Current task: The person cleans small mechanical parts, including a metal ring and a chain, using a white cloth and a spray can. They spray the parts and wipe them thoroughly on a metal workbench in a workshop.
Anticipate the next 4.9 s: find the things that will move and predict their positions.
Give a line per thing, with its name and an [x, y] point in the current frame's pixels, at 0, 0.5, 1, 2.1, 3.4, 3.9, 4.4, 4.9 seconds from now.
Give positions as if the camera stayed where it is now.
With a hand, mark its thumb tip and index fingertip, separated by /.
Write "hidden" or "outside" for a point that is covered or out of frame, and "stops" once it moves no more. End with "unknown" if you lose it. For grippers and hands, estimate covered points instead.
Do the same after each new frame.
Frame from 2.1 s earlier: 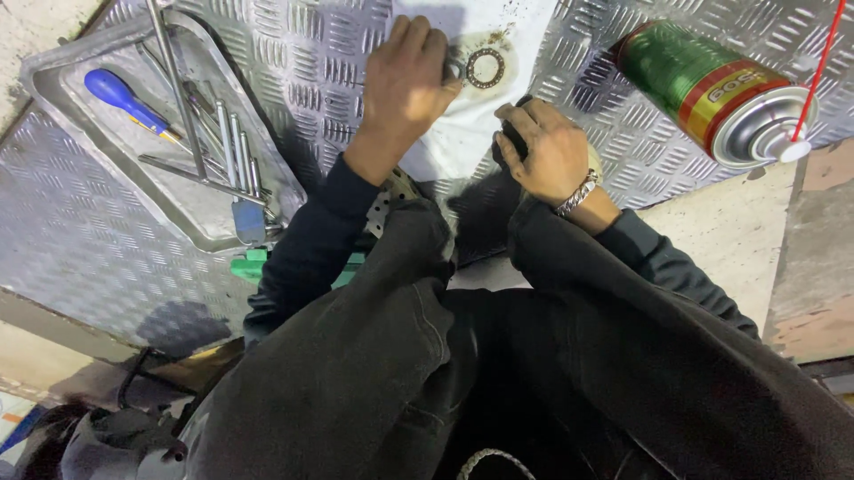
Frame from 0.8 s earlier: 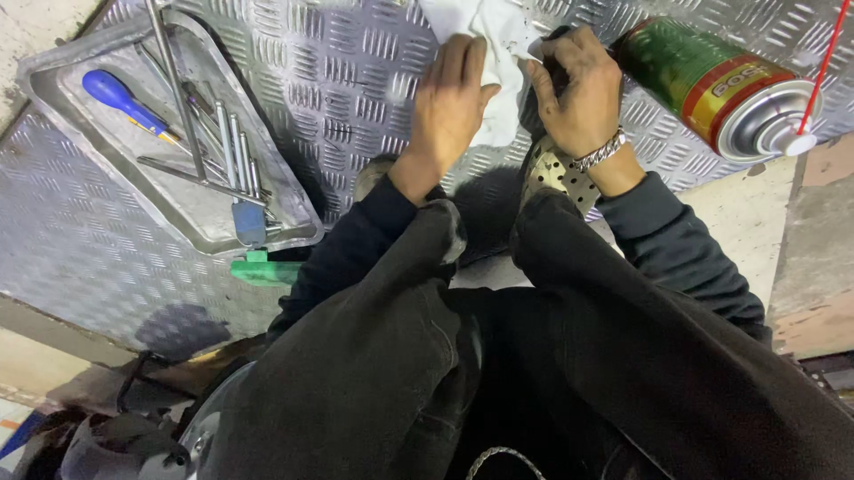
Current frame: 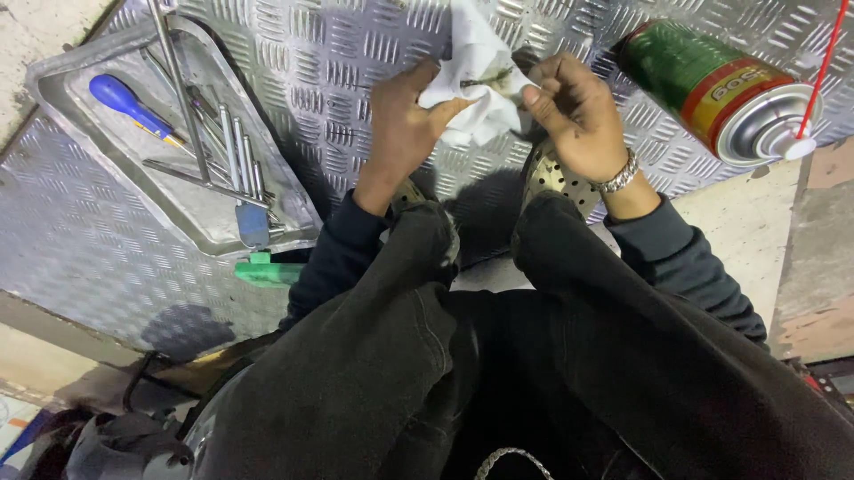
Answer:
white cleaning cloth: [478, 83] [490, 116] [485, 112] [485, 132] [473, 136] [471, 118] [459, 129] [470, 130]
metal ball bearing ring: [483, 81] [488, 99] [493, 117] hidden hidden hidden [473, 104] [472, 99]
left hand: [475, 95]/[461, 74] [479, 109]/[482, 103] [483, 131]/[475, 107] [483, 131]/[472, 143] [476, 141]/[472, 126] [466, 129]/[438, 140] [444, 105]/[448, 104] [469, 121]/[456, 105]
right hand: [527, 87]/[531, 89] [497, 112]/[507, 109] [499, 125]/[508, 111] [496, 134]/[501, 118] [482, 116]/[494, 126] [478, 127]/[490, 116] [491, 128]/[494, 122] [486, 109]/[488, 112]

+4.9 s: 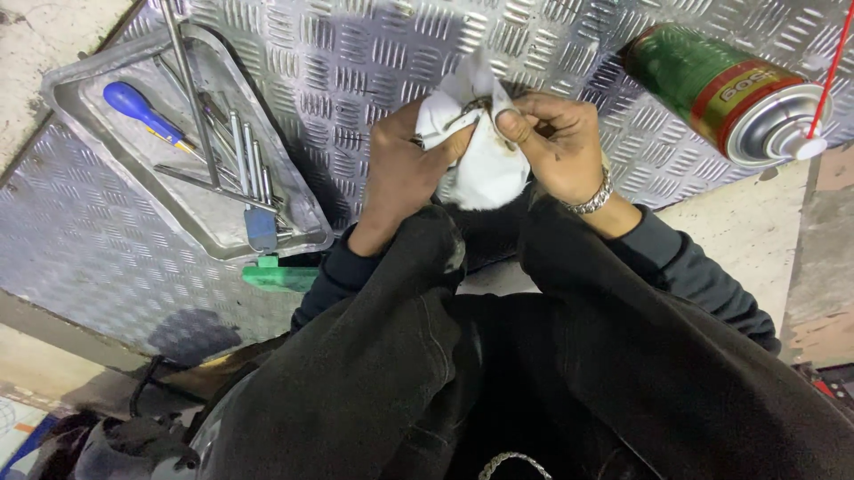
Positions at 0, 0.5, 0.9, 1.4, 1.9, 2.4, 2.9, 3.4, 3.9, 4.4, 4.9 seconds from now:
white cleaning cloth: [478, 136] [475, 131] [485, 115] [489, 123] [481, 119] [486, 107] [502, 94] [510, 106] stops
metal ball bearing ring: [480, 105] [489, 113] [495, 120] [494, 120] [492, 120] [499, 118] [500, 116] [507, 68] [628, 2] outside outside
green and red spray can with red straw: [722, 93] [722, 93] [722, 93] [722, 93] [722, 93] [722, 93] [722, 93] [722, 93] [812, 110] outside [849, 191]
left hand: [478, 127]/[465, 111] [476, 125]/[468, 114] [476, 128]/[470, 117] [481, 122]/[475, 109] [466, 122]/[471, 122] [483, 152]/[460, 91] [490, 116]/[492, 111] [491, 88]/[484, 65] [621, 1]/outside outside outside
right hand: [494, 115]/[495, 118] [495, 124]/[505, 150] [508, 113]/[515, 108] [498, 120]/[509, 103] [505, 110]/[504, 100] [523, 104]/[532, 99] [526, 103]/[534, 97] [601, 133]/[659, 101] [727, 99]/outside [764, 196]/outside [772, 169]/outside

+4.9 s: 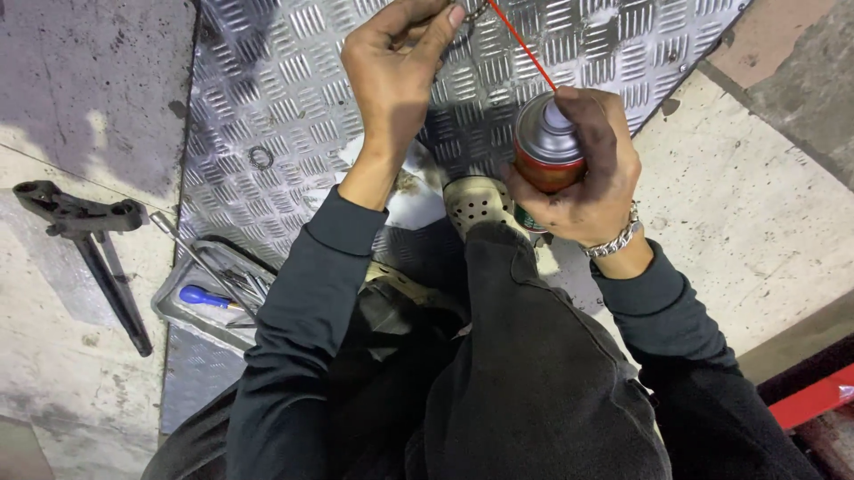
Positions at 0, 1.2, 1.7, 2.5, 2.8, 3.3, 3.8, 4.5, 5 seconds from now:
metal ball bearing ring: [470, 5] [461, 6] [454, 11] [447, 18] [450, 18] [448, 17] [448, 19] [449, 17] hidden
green and red spray can with red straw: [551, 157] [551, 155] [543, 161] [548, 167] [543, 164] [544, 158] [531, 165] [528, 160] [534, 155]
left hand: [458, 12]/outside [447, 9]/outside [442, 8]/outside [431, 9]/[430, 16] [436, 17]/[429, 11] [433, 9]/[432, 14] [434, 14]/[436, 18] [437, 18]/[432, 6] [435, 16]/[431, 19]
right hand: [504, 165]/[565, 97] [512, 157]/[569, 87] [501, 167]/[552, 97] [510, 172]/[584, 110] [503, 172]/[550, 99] [503, 165]/[551, 92] [497, 173]/[534, 106] [494, 167]/[531, 96] [492, 161]/[538, 87]

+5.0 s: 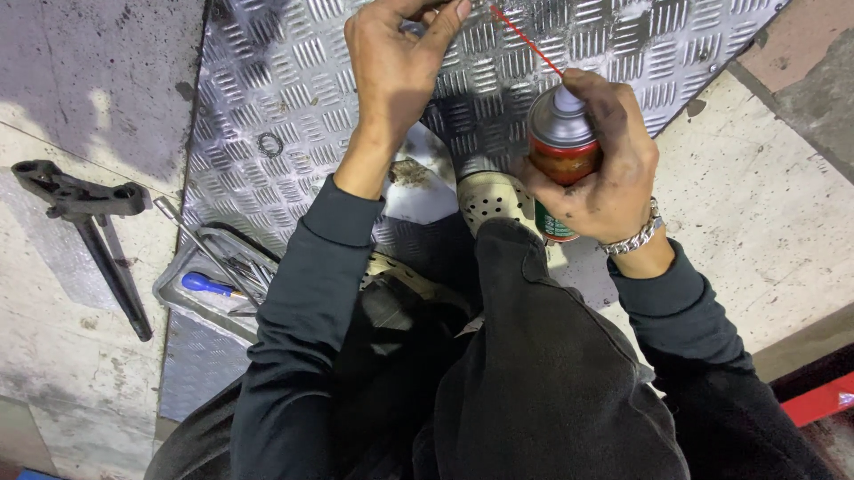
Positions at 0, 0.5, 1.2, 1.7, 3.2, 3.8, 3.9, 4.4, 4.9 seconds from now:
left hand: [466, 2]/[460, 5] [467, 1]/outside [465, 5]/outside [465, 6]/outside [458, 21]/outside [457, 14]/[451, 4] [458, 13]/[450, 2] [456, 13]/outside [449, 7]/[436, 3]
right hand: [517, 158]/[573, 83] [529, 150]/[586, 76] [517, 150]/[574, 79] [515, 150]/[573, 75] [521, 172]/[577, 98] [510, 163]/[554, 94] [510, 161]/[557, 92] [512, 147]/[566, 76] [520, 158]/[567, 87]

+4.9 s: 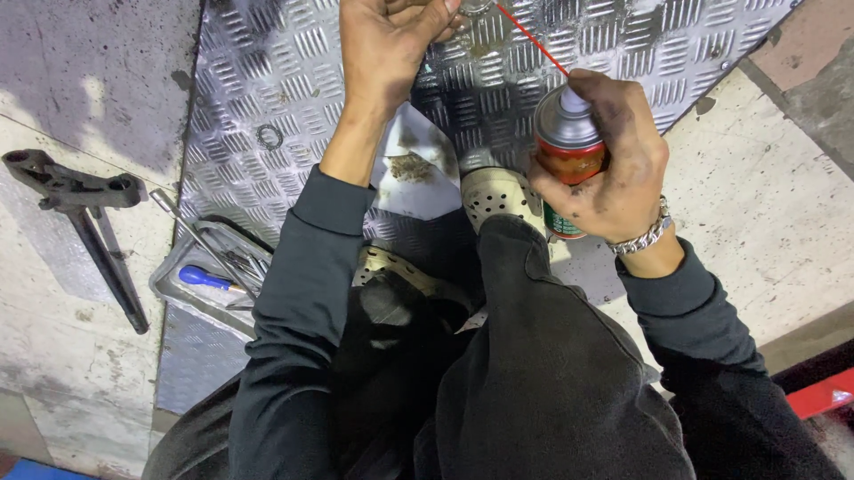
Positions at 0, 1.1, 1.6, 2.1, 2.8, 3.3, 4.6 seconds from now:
white cleaning cloth: [416, 165] [416, 165] [416, 165] [416, 165] [416, 165] [399, 159] [422, 77]
metal ball bearing ring: [475, 4] [471, 21] [469, 22] [408, 65] [334, 117] [322, 120] [461, 55]
green and red spray can with red straw: [570, 155] [549, 157] [554, 150] [625, 93] [607, 99] stops
left hand: outside [464, 12]/outside [462, 15]/[457, 1] [422, 13]/[398, 27] [327, 128]/[331, 130] [319, 134]/[322, 128] [393, 58]/[373, 44]
right hand: [529, 158]/[581, 85] [513, 163]/[553, 87] [513, 157]/[559, 78] [576, 101]/[708, 31] [504, 177]/[544, 150] [496, 93]/[486, 102] [493, 104]/[482, 66]

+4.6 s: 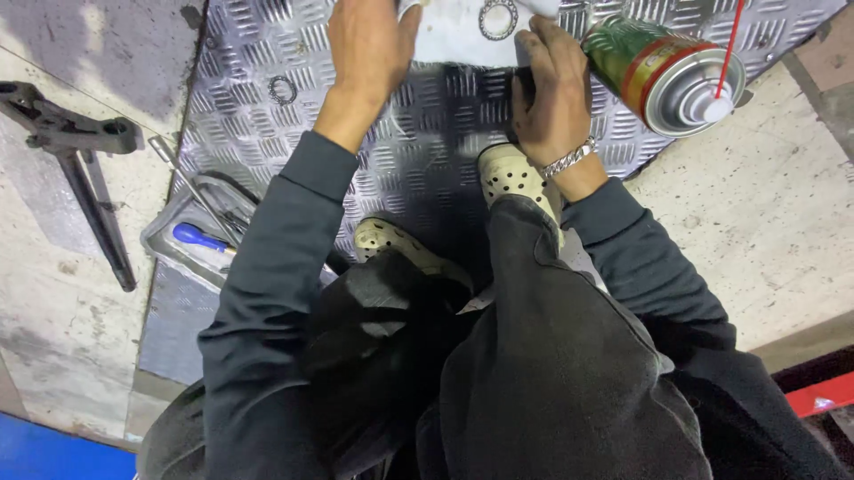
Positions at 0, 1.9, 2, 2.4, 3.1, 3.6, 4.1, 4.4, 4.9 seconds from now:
white cleaning cloth: [467, 29] [504, 20] [504, 26] [513, 34] [476, 34] [468, 33] [475, 48] [479, 44] [470, 49]
metal ball bearing ring: [498, 17] hidden hidden hidden [470, 26] [473, 19] hidden hidden hidden
right hand: [525, 75]/[520, 31] [531, 49]/[526, 55] [526, 60]/[524, 57] [507, 74]/[506, 75] [501, 30]/[500, 32] [502, 25]/[516, 22] [484, 34]/[490, 34] [495, 22]/[500, 20] [478, 38]/[491, 17]

